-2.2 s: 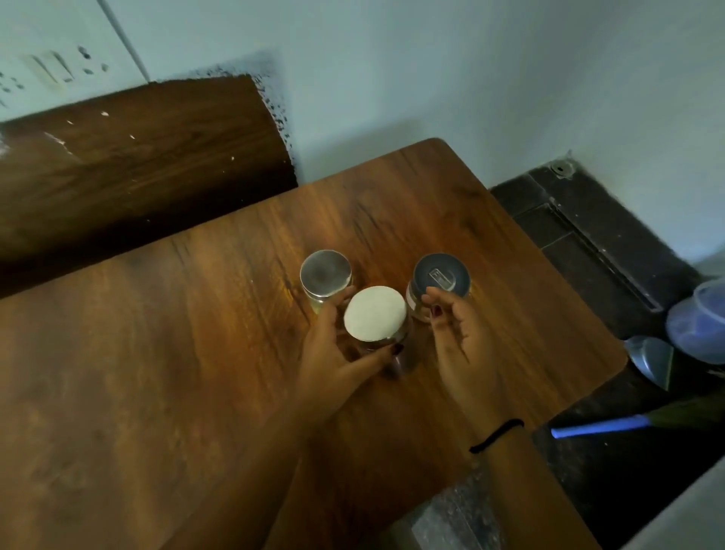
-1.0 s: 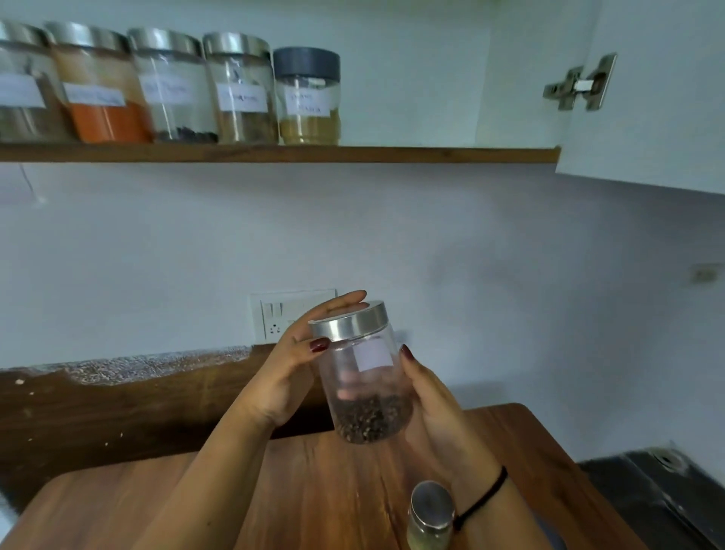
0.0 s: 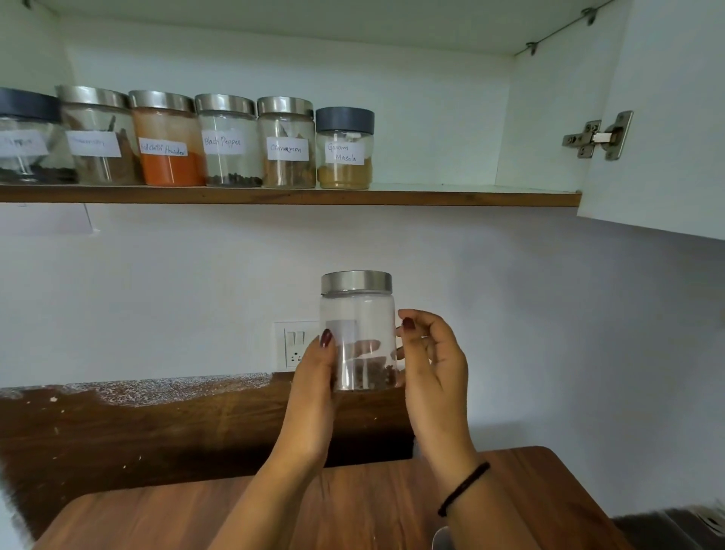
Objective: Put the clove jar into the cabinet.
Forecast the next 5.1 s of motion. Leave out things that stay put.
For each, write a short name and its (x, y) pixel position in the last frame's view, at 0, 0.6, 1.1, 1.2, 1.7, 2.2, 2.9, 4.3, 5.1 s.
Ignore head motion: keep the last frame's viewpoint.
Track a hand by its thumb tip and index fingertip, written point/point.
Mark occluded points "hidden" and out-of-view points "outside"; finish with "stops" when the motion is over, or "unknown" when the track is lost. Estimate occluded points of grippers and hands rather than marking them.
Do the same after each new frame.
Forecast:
clove jar with steel lid: (358, 330) (368, 309) (351, 320) (351, 317) (386, 304) (420, 256) (437, 156) (410, 146) (404, 147)
left hand: (335, 328)/(366, 326) (301, 320)/(351, 313) (318, 324)/(360, 308) (327, 315)/(361, 307) (348, 311)/(387, 297) (380, 271)/(387, 242) (413, 182)/(404, 145) (398, 179)/(384, 152) (393, 191)/(389, 159)
right hand: (404, 325)/(398, 311) (390, 321)/(395, 302) (393, 330)/(394, 305) (382, 338)/(389, 297) (377, 350)/(400, 296) (408, 289)/(435, 245) (431, 189)/(463, 148) (412, 174)/(435, 148) (411, 177)/(429, 170)

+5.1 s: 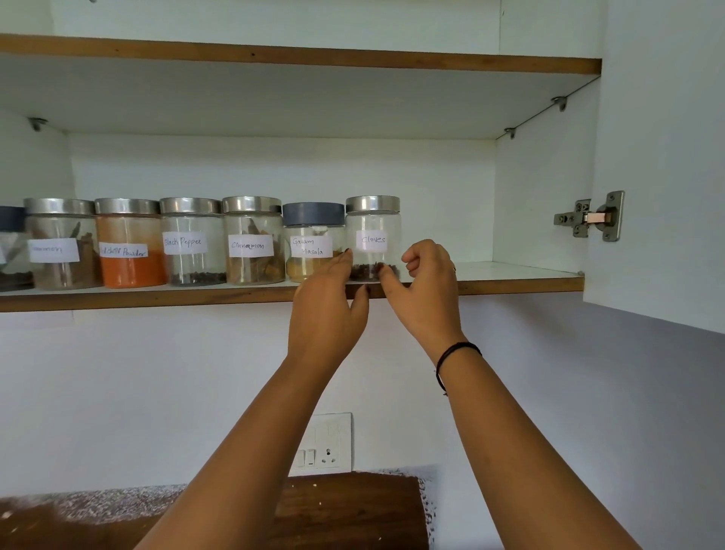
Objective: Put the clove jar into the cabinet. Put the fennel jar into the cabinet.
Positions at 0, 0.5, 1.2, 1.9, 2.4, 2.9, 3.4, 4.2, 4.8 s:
left hand: (363, 284)/(357, 250) (359, 288)/(370, 276) (370, 428)/(384, 420) outside outside outside outside outside outside
right hand: (383, 267)/(403, 259) (385, 299)/(386, 302) (414, 441)/(410, 445) outside outside outside outside outside outside

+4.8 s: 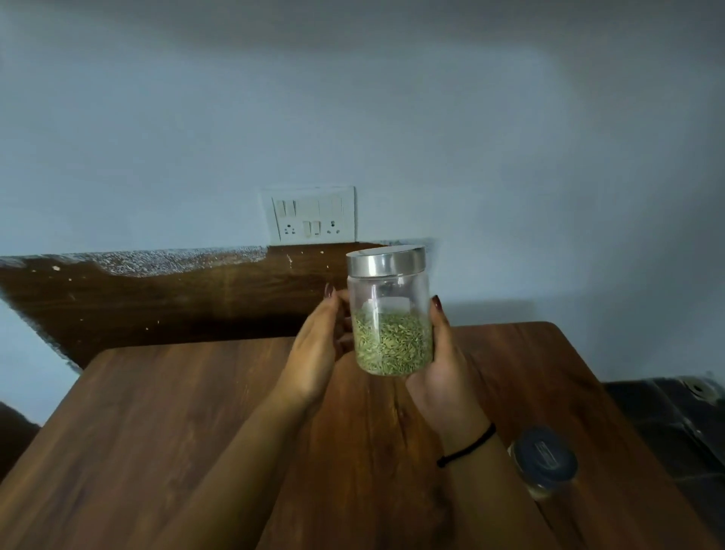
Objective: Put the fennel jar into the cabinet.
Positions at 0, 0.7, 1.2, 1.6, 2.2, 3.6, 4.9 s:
fennel jar with steel lid: (390, 311) (370, 283) (366, 279) (390, 282) (373, 293) (457, 171) outside
left hand: (332, 286)/(375, 294) (314, 281)/(367, 275) (323, 281)/(363, 273) (358, 283)/(372, 274) (322, 286)/(360, 281) (420, 221)/(398, 150) outside
right hand: (429, 302)/(387, 298) (419, 281)/(402, 261) (382, 290)/(408, 247) (398, 290)/(411, 257) (418, 288)/(393, 264) (447, 240)/(509, 151) outside

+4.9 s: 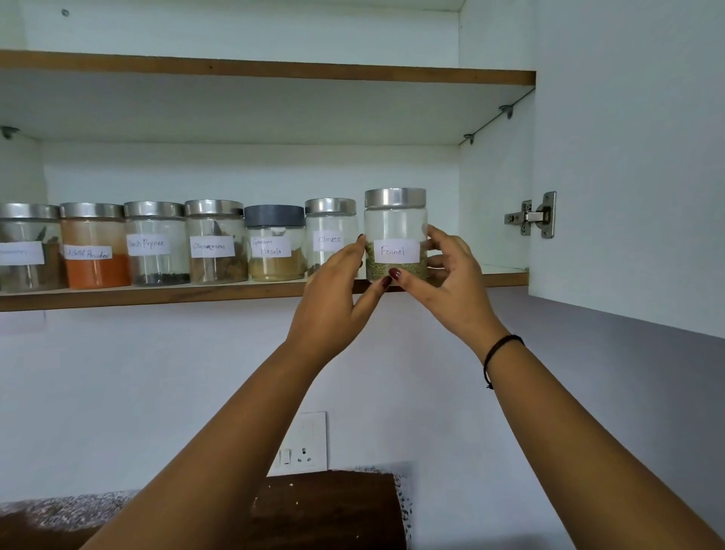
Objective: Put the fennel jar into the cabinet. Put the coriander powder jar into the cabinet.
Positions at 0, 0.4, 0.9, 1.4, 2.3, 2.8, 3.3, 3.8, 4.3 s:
left hand: (387, 274)/(366, 231) (383, 267)/(368, 231) (371, 270)/(366, 243) (369, 268)/(366, 242) (368, 268)/(370, 250) (384, 296)/(393, 290) (425, 421)/(441, 418) (463, 515)/(480, 510) outside
right hand: (395, 271)/(423, 224) (394, 267)/(424, 232) (391, 266)/(423, 269) (389, 265)/(413, 268) (415, 255)/(417, 263) (423, 299)/(423, 311) (459, 427)/(465, 436) (516, 534)/(520, 548) outside

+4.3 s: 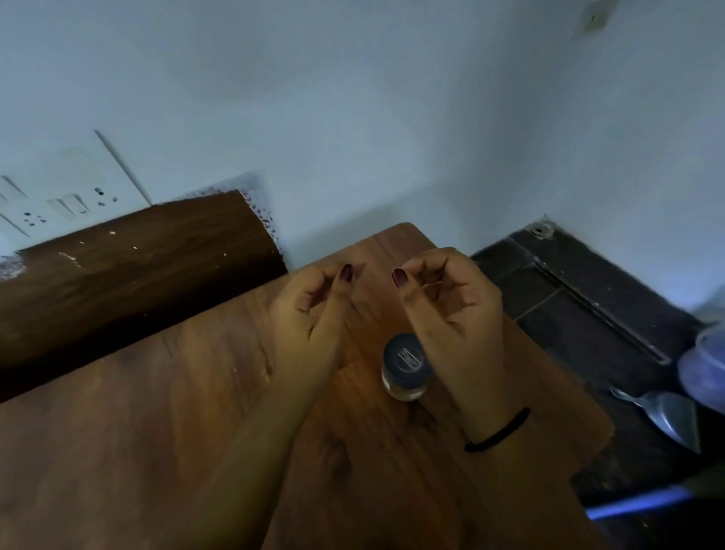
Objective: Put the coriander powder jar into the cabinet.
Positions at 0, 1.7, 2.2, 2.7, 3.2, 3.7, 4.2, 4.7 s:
coriander powder jar with grey lid: (407, 366) (387, 378) (281, 381) outside outside hidden hidden hidden
left hand: (342, 268)/(359, 258) (400, 405)/(376, 339) unknown
right hand: (400, 272)/(403, 272) (446, 371)/(441, 348) unknown

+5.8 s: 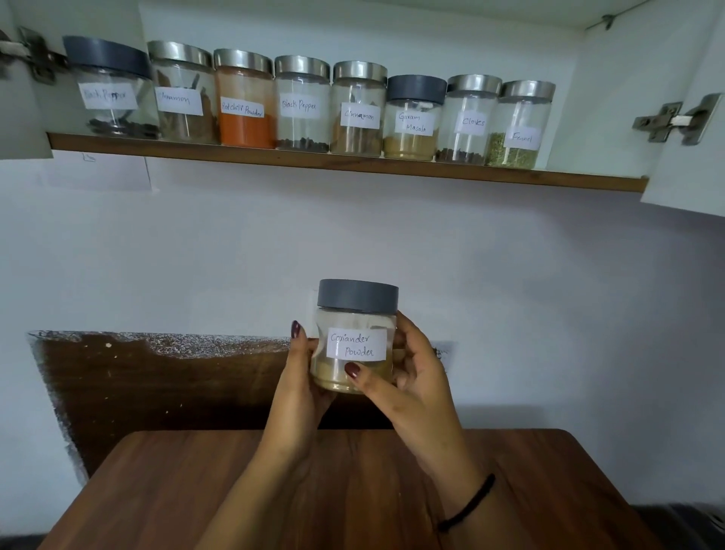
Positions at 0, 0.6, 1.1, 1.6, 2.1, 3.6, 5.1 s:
coriander powder jar with grey lid: (353, 336) (422, 326) (574, 231) (644, 158) (628, 132) (598, 134) (621, 125)
left hand: (306, 322)/(350, 327) (380, 316)/(393, 307) (546, 268)/(525, 222) (601, 192)/(584, 156) (594, 160)/(578, 124) (567, 161)/(562, 130) (515, 120)/(509, 102)
right hand: (343, 373)/(378, 309) (405, 364)/(451, 318) (565, 261)/(589, 229) (638, 186)/(647, 154) (610, 156)/(634, 124) (579, 159)/(595, 153) (553, 130)/(551, 124)

